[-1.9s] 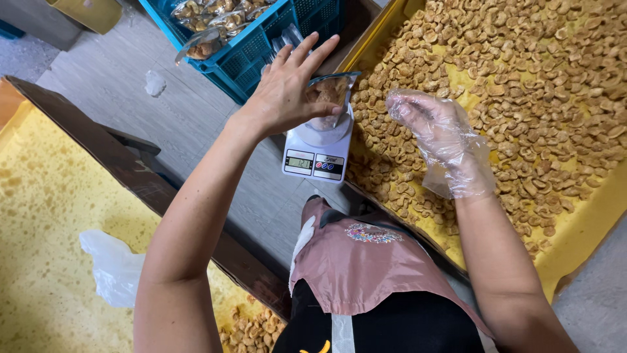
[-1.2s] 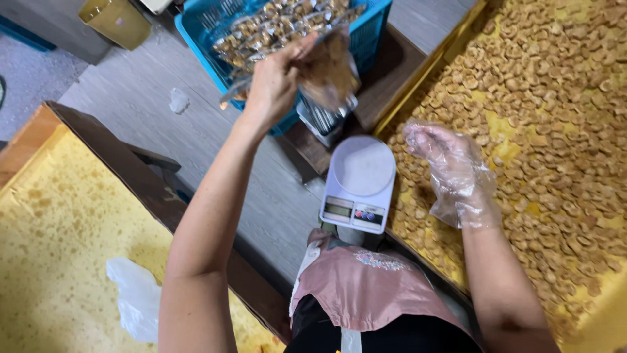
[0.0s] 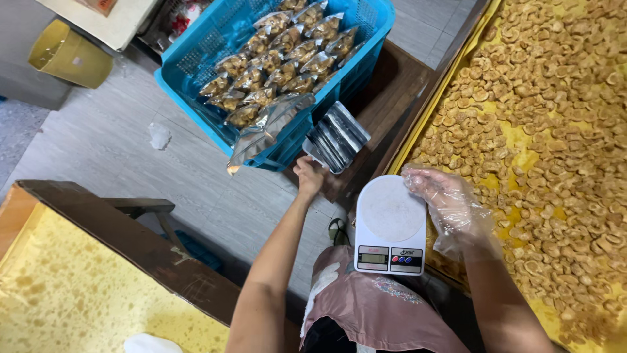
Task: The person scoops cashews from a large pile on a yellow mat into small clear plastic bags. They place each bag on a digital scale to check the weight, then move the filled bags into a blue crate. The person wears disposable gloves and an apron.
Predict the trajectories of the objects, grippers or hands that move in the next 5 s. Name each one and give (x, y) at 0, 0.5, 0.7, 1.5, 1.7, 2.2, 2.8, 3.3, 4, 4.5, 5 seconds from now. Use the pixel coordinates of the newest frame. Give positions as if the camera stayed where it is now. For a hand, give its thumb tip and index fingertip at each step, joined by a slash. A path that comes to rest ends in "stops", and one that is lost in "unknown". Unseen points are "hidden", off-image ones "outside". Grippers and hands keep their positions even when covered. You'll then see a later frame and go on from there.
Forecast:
clear plastic zip pouch: hidden (315, 144) (307, 161) outside outside outside outside outside outside outside outside
left hand: (329, 160)/(309, 154) (312, 141)/(310, 146) (306, 168)/(305, 171) outside outside outside outside outside outside outside outside
right hand: (414, 178)/(408, 171) (410, 184)/(403, 178) (390, 182)/(381, 173) outside outside outside outside outside outside outside outside

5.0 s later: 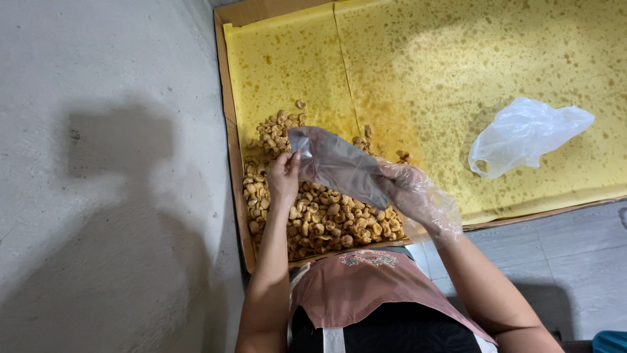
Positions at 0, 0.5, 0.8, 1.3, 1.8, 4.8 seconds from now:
clear plastic zip pouch: (338, 165) (350, 161) (318, 140) (245, 182) (251, 181) (274, 177)
left hand: (298, 157)/(300, 161) (303, 162)/(307, 158) (305, 163)/(316, 149) (231, 199)/(232, 168) (238, 196)/(238, 167) (261, 189)/(260, 165)
right hand: (387, 169)/(385, 161) (375, 166)/(368, 159) (324, 144)/(323, 140) (297, 186)/(292, 153) (309, 172)/(308, 156) (422, 166)/(422, 165)

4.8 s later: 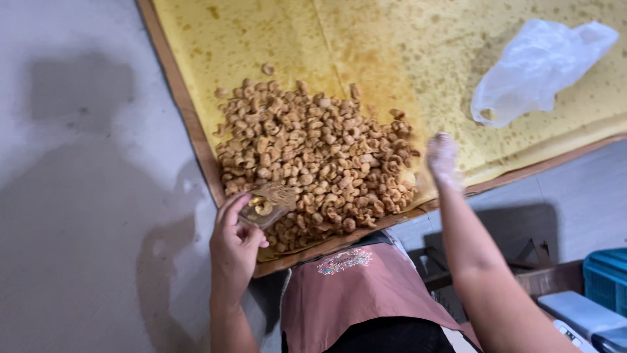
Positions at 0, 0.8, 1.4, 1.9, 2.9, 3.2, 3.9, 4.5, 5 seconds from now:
clear plastic zip pouch: (267, 207) (264, 217) (266, 217) (288, 195) (282, 201) (260, 211) (250, 204) (250, 204) (285, 202)
left hand: (256, 228)/(245, 196) (253, 239)/(240, 211) (262, 240)/(244, 204) (293, 210)/(272, 175) (284, 223)/(268, 189) (262, 236)/(246, 196) (253, 228)/(247, 201) (251, 221)/(242, 193) (278, 220)/(272, 190)
right hand: (429, 133)/(428, 131) (348, 164)/(365, 135) (328, 176)/(329, 156) (329, 156)/(325, 138) (318, 136)/(320, 132) (300, 165)/(304, 155) (220, 112)/(222, 115) (267, 124)/(255, 111) (329, 131)/(322, 123)

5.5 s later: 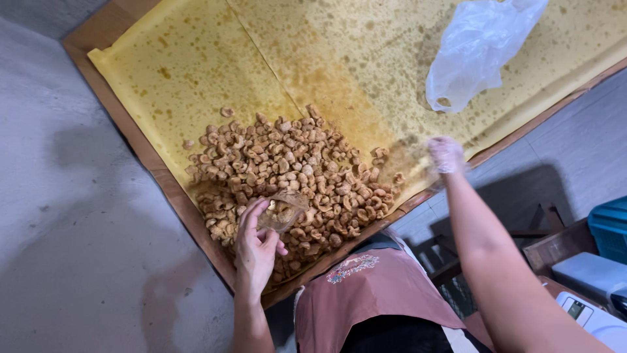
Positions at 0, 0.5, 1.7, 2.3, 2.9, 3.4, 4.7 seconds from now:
clear plastic zip pouch: (280, 213) (289, 212) (303, 192) (276, 213) (278, 221) (284, 199) (336, 187)
left hand: (272, 231)/(263, 202) (277, 234)/(270, 205) (315, 197)/(303, 174) (268, 224)/(261, 193) (270, 241)/(263, 201) (286, 213)/(279, 179) (319, 191)/(328, 159)
right hand: (426, 139)/(429, 137) (377, 154)/(390, 148) (284, 201)/(284, 177) (375, 169)/(387, 161) (347, 160)/(343, 155) (293, 196)/(274, 170) (402, 199)/(397, 185)

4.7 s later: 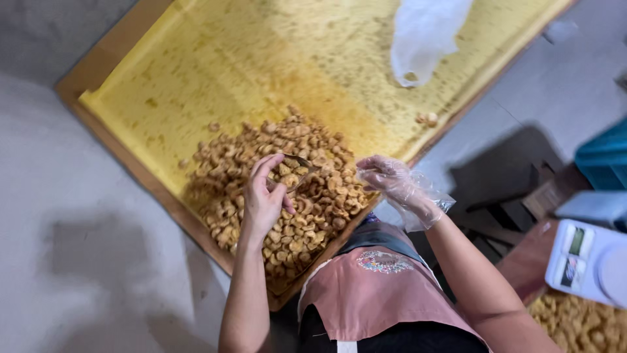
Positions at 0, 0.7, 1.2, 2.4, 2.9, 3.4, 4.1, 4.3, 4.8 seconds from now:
clear plastic zip pouch: (292, 174) outside outside outside outside outside outside outside outside
left hand: (281, 183)/(282, 155) outside outside outside (474, 65)/(447, 54) outside outside outside outside
right hand: (363, 174)/(358, 165) outside outside outside outside outside outside outside outside

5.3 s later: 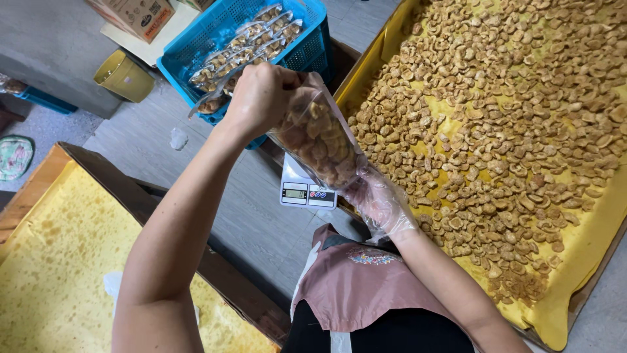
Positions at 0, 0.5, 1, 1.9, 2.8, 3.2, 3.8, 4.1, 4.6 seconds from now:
clear plastic zip pouch: (317, 132) (323, 135) (319, 142) (319, 143) (330, 217) (326, 210) (326, 217) (319, 216) (274, 150)
left hand: (303, 89)/(299, 87) (297, 114)/(306, 101) (277, 122)/(287, 109) (307, 130)/(294, 120) (314, 172)/(305, 171) (317, 161)/(316, 150) (296, 188)/(289, 186) (293, 172)/(297, 155) (249, 138)/(264, 116)
right hand: (362, 166)/(347, 150) (363, 168)/(347, 158) (361, 174)/(347, 164) (354, 182)/(342, 172) (320, 170)/(317, 163) (338, 156)/(327, 148) (341, 165)/(334, 158) (340, 161)/(331, 158) (379, 107)/(360, 110)

